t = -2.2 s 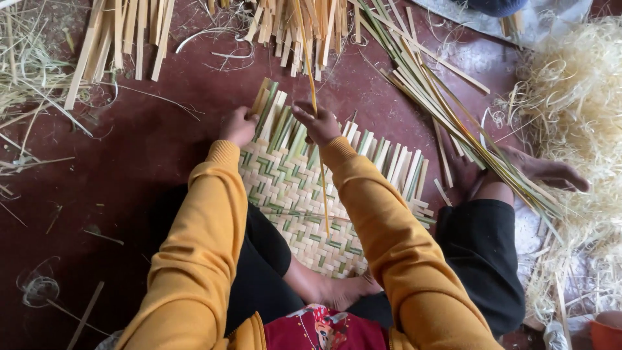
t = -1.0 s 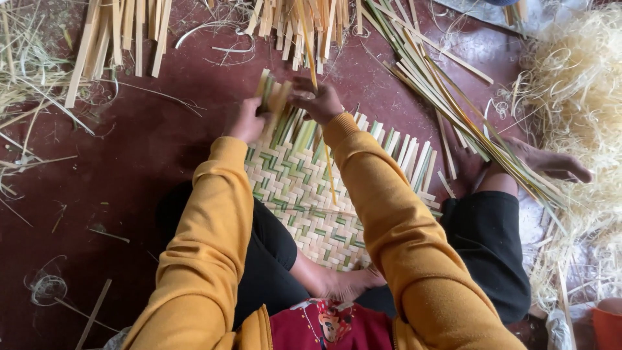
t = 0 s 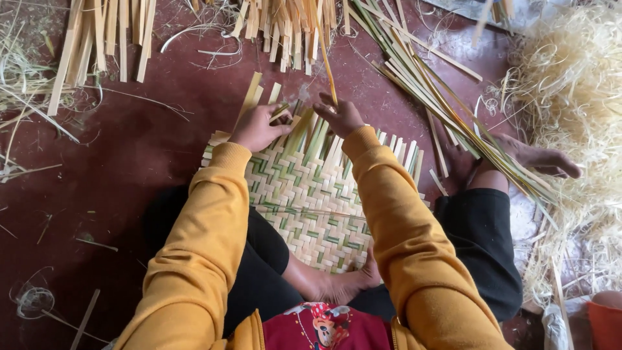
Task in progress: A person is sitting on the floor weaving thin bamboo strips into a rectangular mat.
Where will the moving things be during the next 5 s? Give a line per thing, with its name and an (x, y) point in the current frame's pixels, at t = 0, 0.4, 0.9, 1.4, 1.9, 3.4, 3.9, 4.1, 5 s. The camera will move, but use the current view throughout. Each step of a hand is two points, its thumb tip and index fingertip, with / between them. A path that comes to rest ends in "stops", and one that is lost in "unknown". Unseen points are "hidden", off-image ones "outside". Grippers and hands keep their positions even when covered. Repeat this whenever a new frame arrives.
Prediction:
thin tan bamboo strip: (334, 99) (333, 96) (328, 137) (326, 150) (338, 153) (308, 147) (327, 158) (324, 161) (311, 138)
left hand: (289, 128)/(286, 123) (285, 137)/(294, 113) (263, 164)/(284, 149) (270, 151)/(285, 132) (242, 126)/(248, 99) (242, 133)/(252, 120) (287, 148)/(290, 148) (287, 148)/(288, 148) (289, 142)/(290, 142)
right hand: (309, 106)/(317, 96) (332, 107)/(334, 96) (350, 142)/(349, 137) (332, 148)/(329, 149) (332, 151)/(330, 146) (278, 171)/(268, 147) (288, 195)/(284, 188) (298, 179)/(295, 169) (298, 130)/(303, 128)

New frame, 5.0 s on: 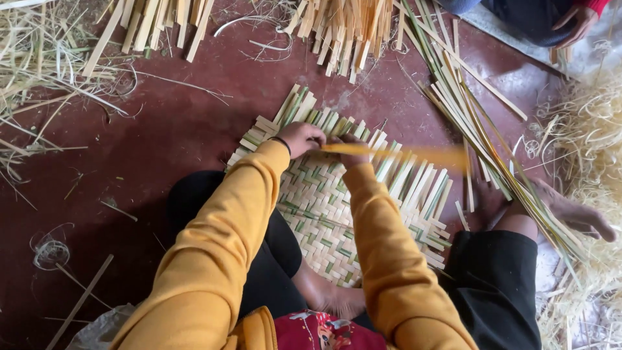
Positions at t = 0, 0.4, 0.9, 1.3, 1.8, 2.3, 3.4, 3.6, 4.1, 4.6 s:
thin tan bamboo strip: (340, 149) (340, 156) (340, 175) (341, 175) (343, 177) (329, 182) (342, 173) (344, 174) (342, 177) (341, 172)
left hand: (319, 149)/(320, 149) (317, 153)/(319, 151) (305, 151)/(322, 128) (315, 149)/(330, 138) (331, 169)/(334, 167) (323, 171)/(328, 173) (331, 166)/(337, 158) (324, 165)/(338, 145) (317, 163)/(340, 140) (332, 204)/(329, 172)
right hand: (329, 138)/(334, 137) (321, 154)/(323, 158) (338, 171)/(331, 163) (330, 184)/(324, 169) (339, 188)/(343, 172) (348, 124)/(354, 123) (345, 178)/(346, 176) (362, 168)/(367, 156) (350, 176)/(343, 172) (335, 206)/(339, 184)

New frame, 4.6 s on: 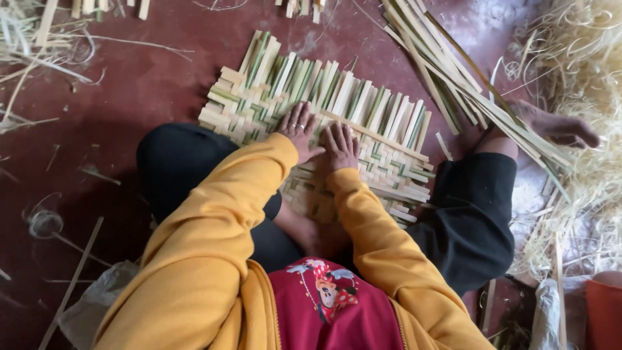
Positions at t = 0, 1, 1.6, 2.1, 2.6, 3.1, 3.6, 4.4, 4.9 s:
thin tan bamboo strip: (324, 114) (327, 113) (327, 113) (327, 113) (325, 113) (329, 135) (330, 130) (332, 118) (324, 122)
left hand: (319, 148)/(313, 117) (295, 109)/(280, 91) (255, 95)/(266, 66) (248, 96)/(238, 68) (321, 129)/(337, 104) (326, 129)/(329, 134) (327, 133)/(331, 139) (332, 119)/(333, 116) (324, 121)/(323, 114)
right hand: (323, 151)/(324, 128) (300, 174)/(323, 149) (304, 173)/(326, 148) (303, 173)/(326, 147) (344, 146)/(350, 137) (360, 126)/(362, 115) (369, 88)/(361, 81) (333, 122)/(336, 126) (352, 131)/(354, 115)

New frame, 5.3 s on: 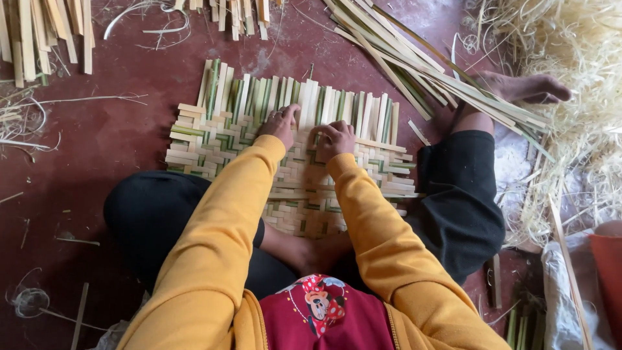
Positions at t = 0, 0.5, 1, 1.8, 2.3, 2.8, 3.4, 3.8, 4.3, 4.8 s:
thin tan bamboo strip: (294, 129) (293, 131) (292, 132) (292, 129) (287, 138) (279, 140) (271, 133) (276, 145) (280, 138) (275, 137)
left hand: (286, 133)/(298, 111) (297, 145)/(306, 123) (322, 141)/(321, 126) (311, 139)/(314, 139) (314, 138)/(316, 131) (292, 153)/(311, 124) (286, 148)/(306, 136) (328, 152)/(329, 145) (322, 158)/(325, 160) (318, 145)/(322, 141)
right hand: (322, 136)/(313, 131) (325, 134)/(313, 130) (328, 116)/(328, 99) (328, 99)/(332, 92) (328, 141)/(328, 138) (350, 157)/(342, 138) (335, 142)/(323, 145) (355, 150)/(350, 150) (325, 101)/(339, 85) (337, 123)/(339, 116)

